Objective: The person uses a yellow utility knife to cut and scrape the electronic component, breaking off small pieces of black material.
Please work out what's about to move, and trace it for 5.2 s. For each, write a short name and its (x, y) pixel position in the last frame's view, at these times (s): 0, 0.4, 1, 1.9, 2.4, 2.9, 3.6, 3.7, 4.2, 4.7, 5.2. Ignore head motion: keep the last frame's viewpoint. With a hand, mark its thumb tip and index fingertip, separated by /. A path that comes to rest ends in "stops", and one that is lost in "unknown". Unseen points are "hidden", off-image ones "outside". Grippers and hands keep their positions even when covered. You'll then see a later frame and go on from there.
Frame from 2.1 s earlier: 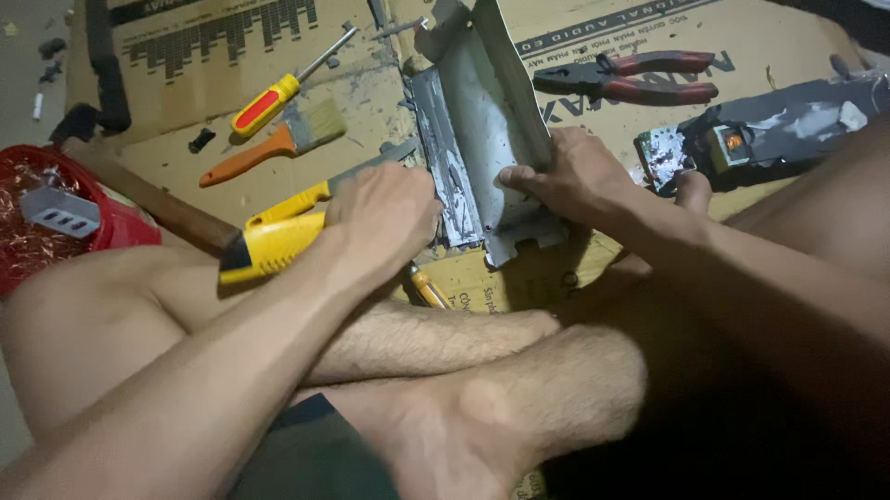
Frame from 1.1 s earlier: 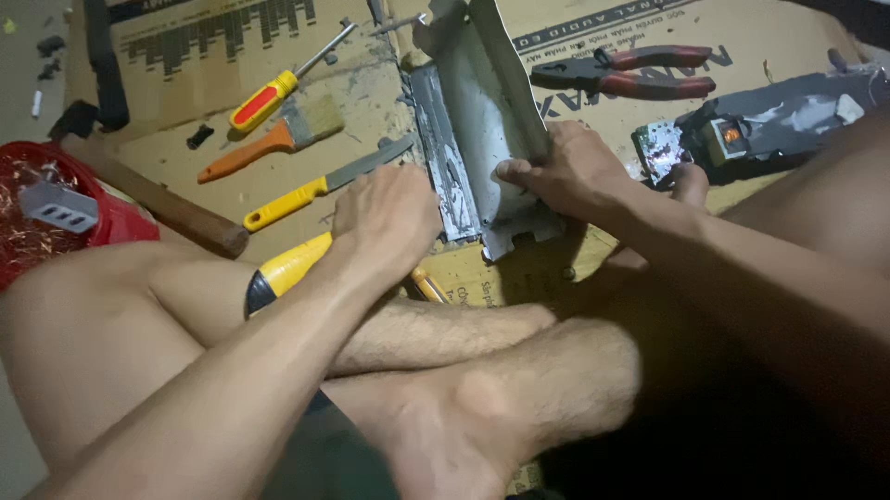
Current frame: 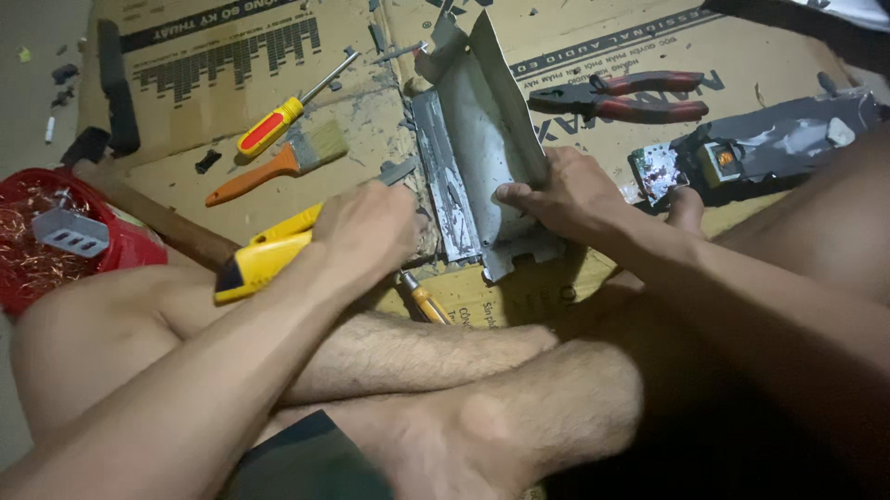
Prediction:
gray metal casing: (476, 150) (478, 143) (479, 142) (483, 134) (493, 141) stops
yellow utility knife with black end: (278, 258) (304, 236) (304, 236) (304, 236) (304, 236) (304, 236) (304, 236) (304, 236) (330, 229) (366, 166) (432, 185)
orange-handled paintbrush: (282, 162) (282, 162) (282, 162) (285, 131) (410, 141) (386, 141) (297, 160) stops
small amber-handled screwdriver: (420, 296) (420, 296) (346, 244) (333, 248) stops
left hand: (403, 230)/(396, 245) (352, 211)/(362, 193) (335, 249)/(337, 247) (289, 158)/(277, 156) (386, 172)/(391, 181) (394, 199)/(403, 196) (334, 198)/(324, 214) (358, 204)/(335, 201) (346, 214)/(347, 197) (379, 193)/(382, 208) (427, 184)/(409, 206)
right hand: (508, 189)/(531, 190) (500, 184)/(528, 179) (501, 179)/(534, 161) (506, 179)/(524, 164) (531, 177)/(544, 170) (530, 175)/(547, 175) (524, 179)/(547, 158) (521, 180)/(543, 158) (520, 186)/(541, 167) (527, 184)/(553, 174) (527, 183)/(549, 171)

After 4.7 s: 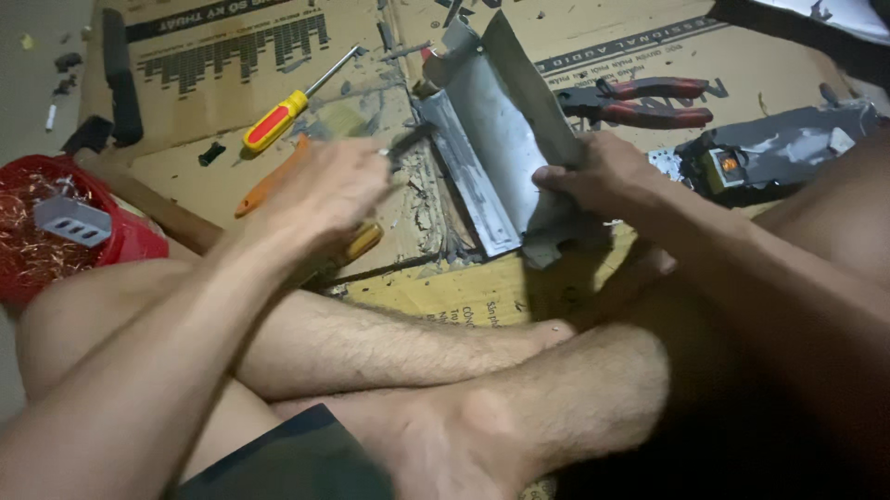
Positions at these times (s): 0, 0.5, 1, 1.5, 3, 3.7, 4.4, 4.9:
yellow utility knife with black end: (382, 157) (446, 178) (456, 181) (463, 197) (246, 188) stops
thin knife with yellow handle: (335, 175) (335, 175) (335, 175) (335, 175) (358, 151) (381, 244) (378, 243) (389, 253)
left hand: (387, 188)/(388, 204) (434, 181)/(415, 202) (439, 188)/(419, 214) (442, 202)/(416, 225) (347, 165)/(337, 167) (432, 231)/(409, 252) (426, 232)/(398, 239) (436, 240)/(412, 258)

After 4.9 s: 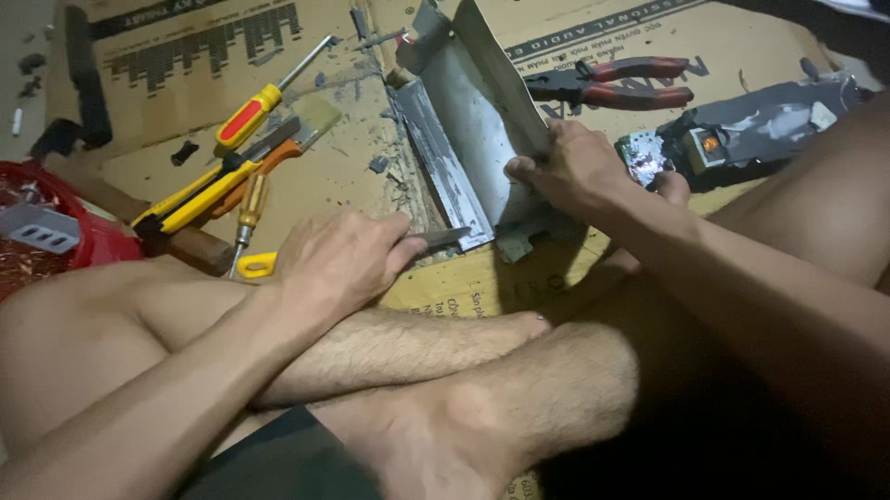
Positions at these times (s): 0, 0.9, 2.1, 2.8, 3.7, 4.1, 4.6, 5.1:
thin knife with yellow handle: (355, 250) (357, 249) (341, 234) (348, 246) (346, 245) (345, 241) (346, 240) (332, 223)
left hand: (417, 234)/(393, 253) (414, 237)/(390, 249) (399, 210)/(381, 234) (412, 221)/(391, 246) (403, 230)/(380, 241) (401, 213)/(384, 236) (404, 211)/(388, 234) (386, 199)/(360, 218)

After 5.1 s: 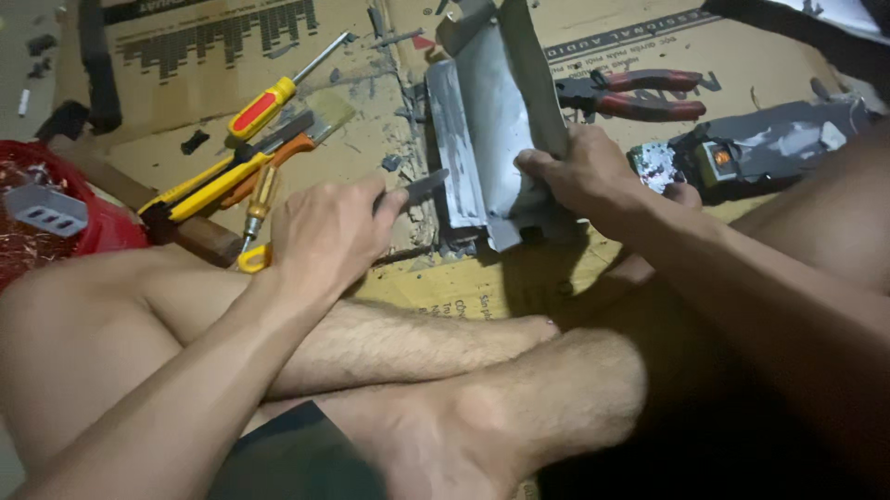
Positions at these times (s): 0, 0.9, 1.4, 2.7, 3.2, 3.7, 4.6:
gray metal casing: (495, 128) (483, 129) (486, 127) (480, 128) stops
yellow utility knife with black end: (220, 178) (264, 174) (297, 241) (309, 258) (308, 258) (281, 209) (298, 256)
left hand: (400, 197)/(372, 215) (350, 155)/(349, 183) (443, 196)/(410, 224) (432, 204)/(406, 218) (432, 216)/(413, 233) (438, 196)/(407, 202) (449, 209)/(408, 214)

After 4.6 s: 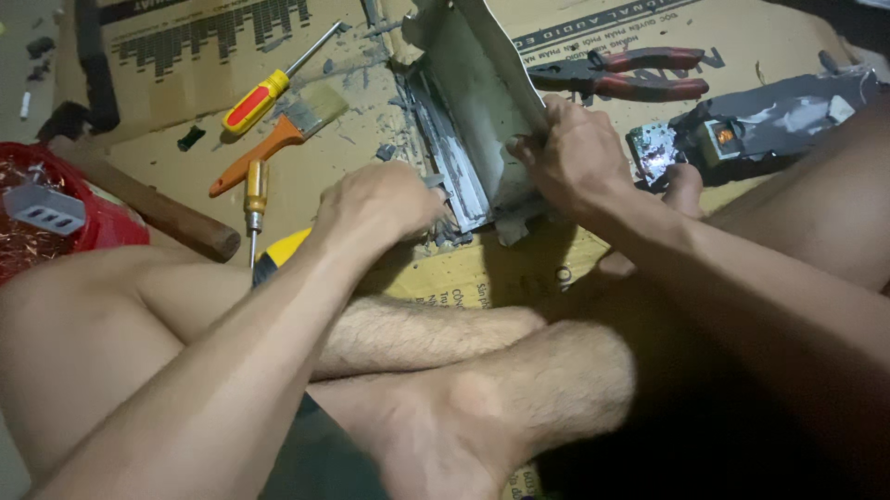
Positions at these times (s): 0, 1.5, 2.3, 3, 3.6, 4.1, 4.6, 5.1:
gray metal casing: (471, 115) (473, 111) (476, 110) (478, 109) (484, 109) (492, 119) (489, 118) (482, 125)
yellow utility knife with black end: (292, 247) (395, 310) (462, 299) (507, 277) (503, 265) (345, 208) (296, 168) (296, 168)
thin knife with yellow handle: (431, 182) (431, 182) (431, 182) (431, 182) (431, 182) (431, 182) (364, 192) (336, 206)
left hand: (445, 198)/(405, 203) (443, 225)/(440, 254) (450, 213)/(472, 224) (464, 209)/(478, 209) (450, 196)/(483, 206) (342, 59)/(366, 93) (376, 209)/(362, 205) (392, 191)/(373, 206)
right hand: (512, 142)/(533, 145) (517, 153)/(532, 141) (522, 149)/(534, 141) (516, 146)/(532, 134) (522, 139)/(534, 137) (518, 140)/(550, 139) (521, 153)/(543, 134) (512, 175)/(534, 154)

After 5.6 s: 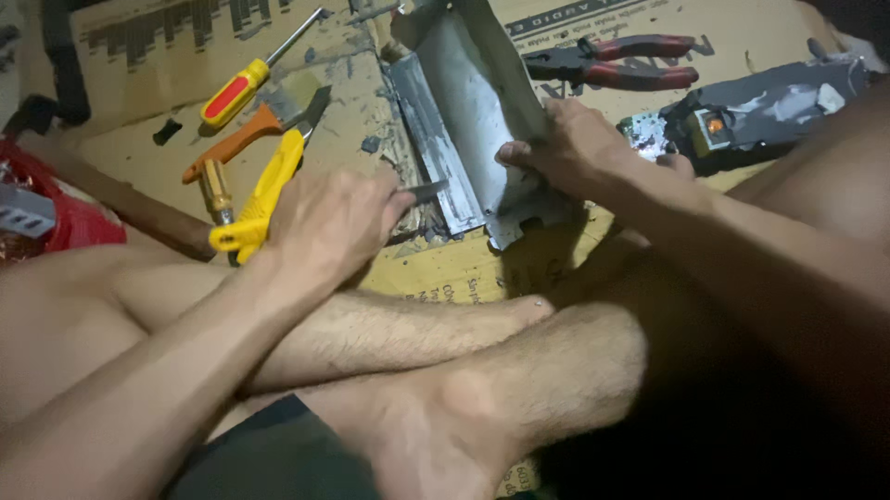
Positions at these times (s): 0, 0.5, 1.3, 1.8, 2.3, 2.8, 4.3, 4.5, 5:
gray metal casing: (466, 121) (467, 122) (464, 117) (471, 118) (467, 117) (467, 117) (471, 138) (471, 137) (493, 88)
thin knife with yellow handle: (330, 212) (321, 212) (316, 182) (325, 184) (339, 231) (317, 199) (330, 199) (341, 223) (328, 232)
left hand: (406, 206)/(380, 218) (393, 185)/(375, 204) (397, 160)/(388, 189) (400, 171)/(390, 191) (424, 212)/(409, 241) (383, 169)/(362, 190) (388, 177)/(387, 196) (421, 206)/(418, 230) (302, 164)/(274, 141)
right hand: (497, 163)/(524, 148) (509, 155)/(531, 143) (510, 152)/(530, 151) (505, 156)/(529, 157) (502, 153)/(525, 157) (478, 144)/(514, 164) (513, 161)/(541, 160) (517, 160)/(543, 150) (585, 73)/(577, 90)

